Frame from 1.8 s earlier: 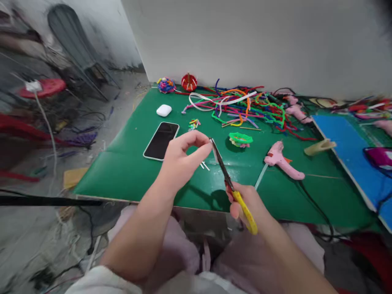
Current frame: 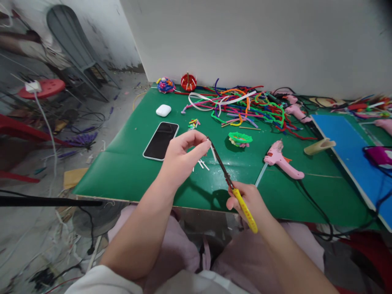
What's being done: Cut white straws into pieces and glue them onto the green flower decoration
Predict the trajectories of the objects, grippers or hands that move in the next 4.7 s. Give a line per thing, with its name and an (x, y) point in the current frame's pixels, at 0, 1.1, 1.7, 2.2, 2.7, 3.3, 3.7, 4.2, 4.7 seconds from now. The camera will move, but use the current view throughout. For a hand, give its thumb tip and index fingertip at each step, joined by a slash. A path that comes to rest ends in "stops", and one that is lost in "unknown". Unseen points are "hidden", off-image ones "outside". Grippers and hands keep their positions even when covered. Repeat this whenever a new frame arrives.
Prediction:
red and yellow handled scissors: (231, 185) (237, 178) (266, 172) (266, 172) (263, 174) (261, 176) (246, 181) stops
narrow white straw piece: (213, 150) (214, 149) (238, 174) (237, 173) (232, 171) (223, 156) (211, 150) (218, 153) (218, 153)
left hand: (210, 143)/(208, 148) (215, 144)/(209, 149) (238, 175)/(237, 178) (236, 170)/(233, 173) (233, 167)/(229, 169) (221, 152)/(218, 153) (205, 147)/(205, 148) (214, 152)/(213, 152) (216, 153)/(215, 154)
right hand: (221, 199)/(237, 200) (261, 197)/(230, 203) (236, 176)/(237, 174) (237, 174)/(237, 177) (236, 176)/(237, 181) (241, 188)/(243, 176) (234, 197)/(250, 190) (234, 194)/(256, 193) (233, 192)/(252, 192)

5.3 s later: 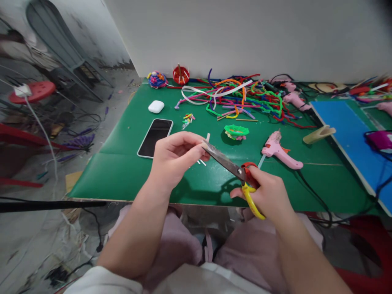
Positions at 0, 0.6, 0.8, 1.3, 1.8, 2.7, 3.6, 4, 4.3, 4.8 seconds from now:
right hand: (229, 186)/(251, 188) (229, 186)/(253, 188) (229, 185)/(252, 188) (229, 186)/(252, 188) (225, 203)/(245, 189) (228, 197)/(251, 189) (228, 193)/(251, 190) stops

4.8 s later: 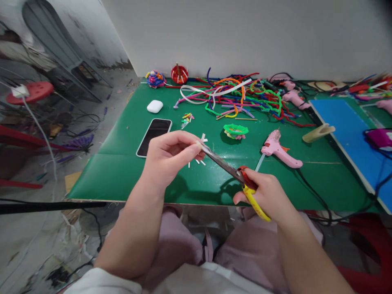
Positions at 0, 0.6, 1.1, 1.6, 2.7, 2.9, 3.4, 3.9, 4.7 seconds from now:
red and yellow handled scissors: (239, 177) (240, 177) (239, 177) (240, 178) (240, 172) (240, 172) (246, 176) (254, 190) (248, 202)
narrow white straw piece: (205, 147) (204, 146) (203, 145) (203, 146) (193, 145) (185, 138) (190, 134) stops
left hand: (200, 148)/(201, 148) (200, 146)/(200, 148) (200, 146)/(200, 147) (200, 147)/(200, 148) (194, 147)/(193, 151) (189, 148)/(189, 149) (188, 151)/(186, 152) (186, 150)/(184, 152) (223, 205)/(224, 195)
right hand: (227, 193)/(251, 189) (227, 193)/(251, 190) (227, 192)/(251, 190) (228, 191)/(253, 190) (229, 183)/(253, 187) (230, 180)/(250, 183) (244, 183)/(255, 172) (253, 199)/(271, 189) (256, 206)/(267, 196)

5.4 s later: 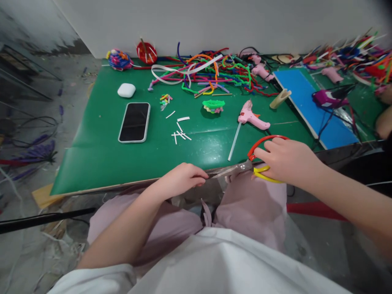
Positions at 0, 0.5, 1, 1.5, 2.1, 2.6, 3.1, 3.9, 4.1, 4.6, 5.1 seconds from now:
red and yellow handled scissors: (247, 167) (246, 166) (251, 162) (253, 162) (256, 161) (257, 162) (258, 165) (249, 97) (237, 81) (240, 90) (234, 96)
wide flat white straw piece: (183, 118) (183, 118) (183, 118) (183, 118) (183, 118) (183, 118) (183, 118) (183, 118) (183, 118) (185, 112) (157, 88)
left hand: (205, 181)/(208, 182) (221, 172)/(222, 164) (212, 178)/(215, 172) (207, 178)/(216, 169) (207, 182)/(218, 161) (207, 177)/(218, 161) (213, 185)/(222, 164) (184, 117)/(183, 118) (183, 116)/(183, 120) (179, 117)/(186, 106) (162, 94)/(162, 92)
right hand: (254, 170)/(261, 158) (253, 169)/(257, 155) (260, 164)/(263, 151) (263, 166)/(267, 153) (264, 166)/(270, 153) (264, 166)/(271, 154) (265, 167)/(270, 157) (235, 107)/(240, 116) (233, 88)/(222, 104) (244, 98)/(221, 106) (234, 108)/(216, 113)

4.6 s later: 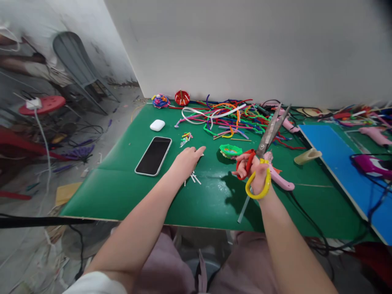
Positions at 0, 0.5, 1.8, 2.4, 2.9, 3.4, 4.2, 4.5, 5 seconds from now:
red and yellow handled scissors: (260, 154) (254, 157) (220, 179) (211, 184) stops
wide flat white straw piece: (202, 154) (181, 134) (190, 152) (188, 151) (191, 153) stops
left hand: (195, 158)/(205, 148) (184, 140)/(185, 136) (193, 150)/(189, 152) (191, 150)/(188, 158) (194, 152)/(190, 161) stops
right hand: (264, 166)/(238, 161) (253, 173)/(232, 166) (216, 201)/(208, 183) (215, 208)/(202, 195) (224, 207)/(205, 199) (224, 207)/(207, 199) (221, 207)/(209, 201) (218, 203)/(209, 202) (216, 205)/(212, 201)

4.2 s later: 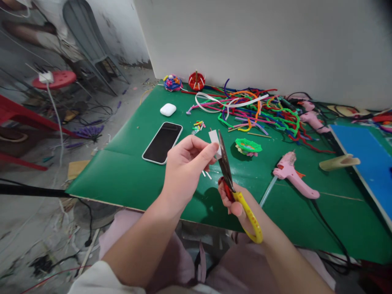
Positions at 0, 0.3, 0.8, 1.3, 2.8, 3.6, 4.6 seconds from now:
right hand: (241, 210)/(221, 199) (237, 205)/(221, 199) (235, 208)/(224, 199) (226, 207)/(225, 195) (235, 206)/(228, 201) (232, 203)/(228, 202) (228, 202)/(227, 201)

